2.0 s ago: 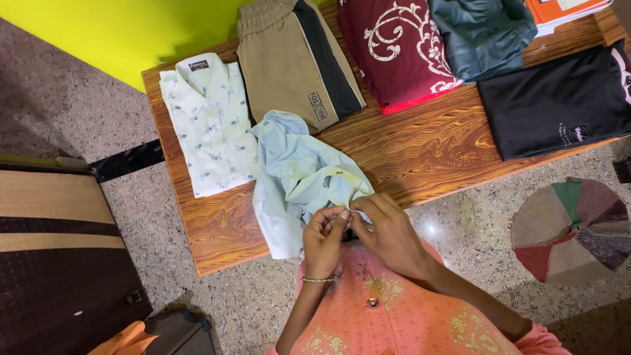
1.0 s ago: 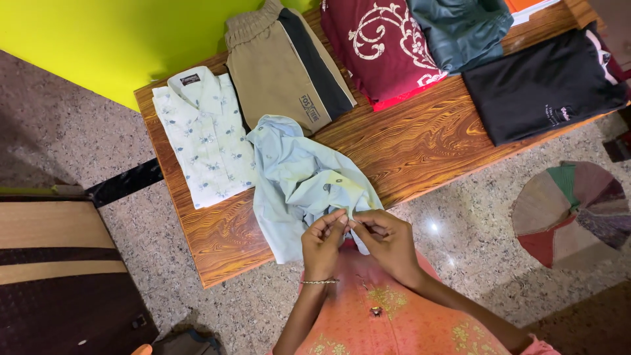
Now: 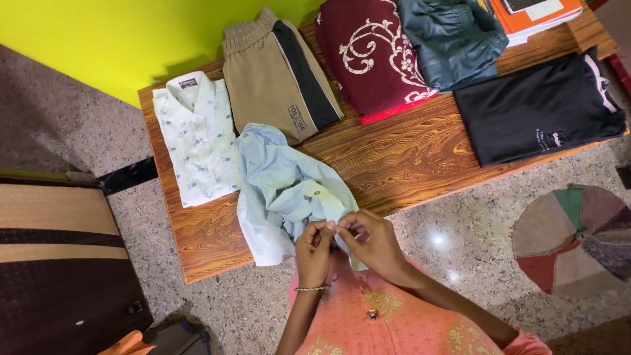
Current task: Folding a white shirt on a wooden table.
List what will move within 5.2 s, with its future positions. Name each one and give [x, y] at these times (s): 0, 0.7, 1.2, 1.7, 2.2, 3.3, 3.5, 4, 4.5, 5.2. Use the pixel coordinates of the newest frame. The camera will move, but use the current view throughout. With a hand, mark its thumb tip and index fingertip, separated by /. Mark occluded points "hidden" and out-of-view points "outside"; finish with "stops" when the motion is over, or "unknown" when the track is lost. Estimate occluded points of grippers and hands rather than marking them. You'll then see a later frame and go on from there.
plain white long-sleeved shirt: [290, 193] [289, 199] [288, 208] [295, 217] [304, 218] [312, 235] [311, 234] [367, 236] [431, 301] outside
left hand: [330, 226]/[334, 228] [326, 227]/[326, 232] [327, 236]/[328, 240] [329, 258]/[328, 254] [303, 279]/[304, 283] [271, 220]/[261, 212] [272, 219]/[265, 218] [327, 273]/[330, 264] [310, 316]/[300, 295] outside
right hand: [339, 229]/[342, 225] [334, 239]/[333, 226] [340, 247]/[338, 238] [355, 224]/[355, 220] [308, 183]/[310, 162] [317, 233]/[319, 214] [321, 229]/[324, 219] [413, 203]/[411, 200] [595, 312]/[603, 301] [585, 313]/[583, 311]

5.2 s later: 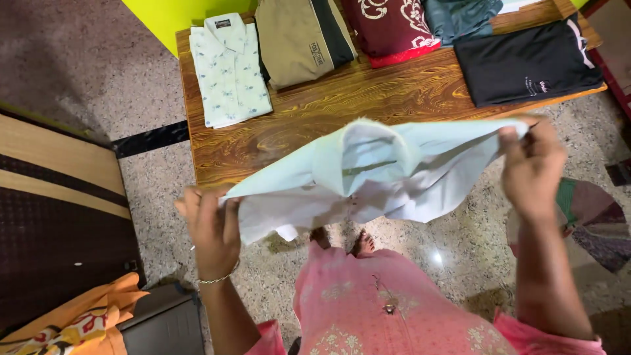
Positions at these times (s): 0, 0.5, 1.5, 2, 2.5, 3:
plain white long-sleeved shirt: [365, 177] [345, 172] [368, 123] [341, 119] [352, 161] [352, 158]
left hand: [235, 196]/[231, 189] [244, 195]/[238, 188] [231, 122]/[219, 119] [195, 104]/[177, 95] [240, 151]/[235, 143] [217, 164]/[207, 135]
right hand: [511, 130]/[510, 131] [454, 135]/[461, 134] [538, 82]/[544, 67] unknown

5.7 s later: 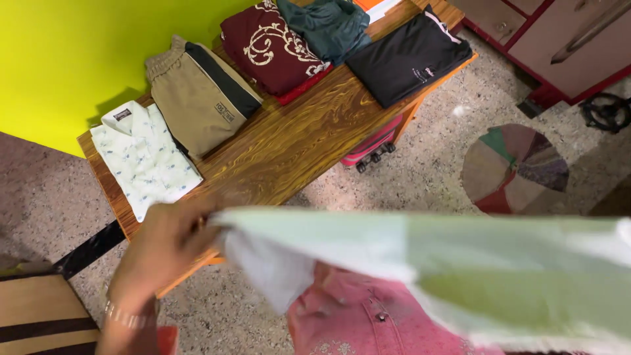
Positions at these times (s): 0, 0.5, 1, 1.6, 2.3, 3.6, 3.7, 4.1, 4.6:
plain white long-sleeved shirt: [424, 261] [363, 141] [325, 67] [264, 161] [271, 160] [289, 135] [289, 137] [282, 136] [289, 149]

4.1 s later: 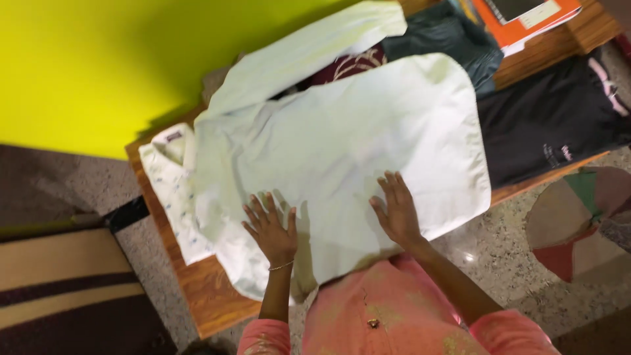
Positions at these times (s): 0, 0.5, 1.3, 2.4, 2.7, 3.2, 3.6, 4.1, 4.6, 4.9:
plain white long-sleeved shirt: [335, 163] [338, 171] [333, 170] [340, 174] [340, 178] [340, 179] [342, 174] [345, 182] [330, 159] [329, 147]
left hand: [293, 210]/[266, 193] [273, 233]/[251, 218] [192, 228]/[201, 233] [239, 270]/[243, 270] [225, 277]/[231, 272] [237, 276]/[238, 283] [246, 283]/[244, 299] [232, 281]/[230, 304] [204, 213]/[202, 233] [205, 188]/[204, 201]
right hand: [376, 199]/[385, 179] [430, 192]/[452, 176] [474, 211]/[440, 218] [473, 238]/[465, 236] [488, 245]/[477, 241] [490, 247]/[475, 242] [485, 240]/[474, 236] [503, 227]/[514, 232] [497, 160]/[513, 155] [477, 127]/[485, 120]

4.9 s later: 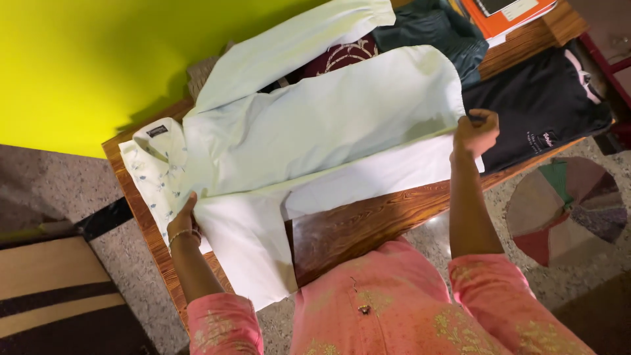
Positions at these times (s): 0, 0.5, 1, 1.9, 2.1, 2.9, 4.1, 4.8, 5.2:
plain white long-sleeved shirt: [320, 148] [318, 147] [323, 146] [329, 141] [331, 134] [321, 155] [327, 154] [330, 149] [325, 142]
left hand: [195, 196]/[195, 209] [193, 185]/[191, 196] [201, 206]/[207, 202] [284, 197]/[290, 198] [284, 193]/[286, 195] [264, 163]/[261, 155] [225, 191]/[210, 189] [226, 222]/[224, 222] [216, 204]/[210, 207]
right hand: [466, 122]/[473, 114] [465, 118]/[469, 112] [435, 147]/[458, 134] [309, 298]/[303, 272] [308, 294]/[308, 285] [410, 203]/[420, 187] [286, 167]/[296, 156] [273, 152]/[282, 152] [296, 157]/[304, 147]

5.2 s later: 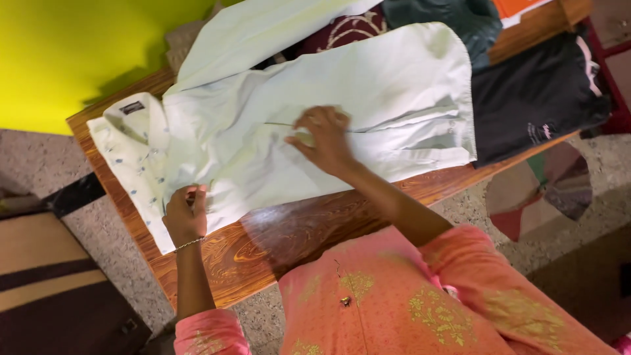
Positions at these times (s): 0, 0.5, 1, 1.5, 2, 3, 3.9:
plain white long-sleeved shirt: [320, 123] [316, 123] [311, 119] [314, 130] [314, 142] [314, 150] [310, 153]
left hand: [203, 187]/[196, 190] [236, 162]/[218, 164] [248, 146]/[235, 143] [189, 127]/[156, 107] [169, 114]/[158, 107] [179, 181]/[182, 176] [202, 191]/[190, 181]
right hand: [290, 139]/[299, 128] [415, 138]/[420, 124] [417, 128]/[425, 122] [388, 63]/[402, 30] [397, 74]/[406, 50] [439, 140]/[431, 135] outside

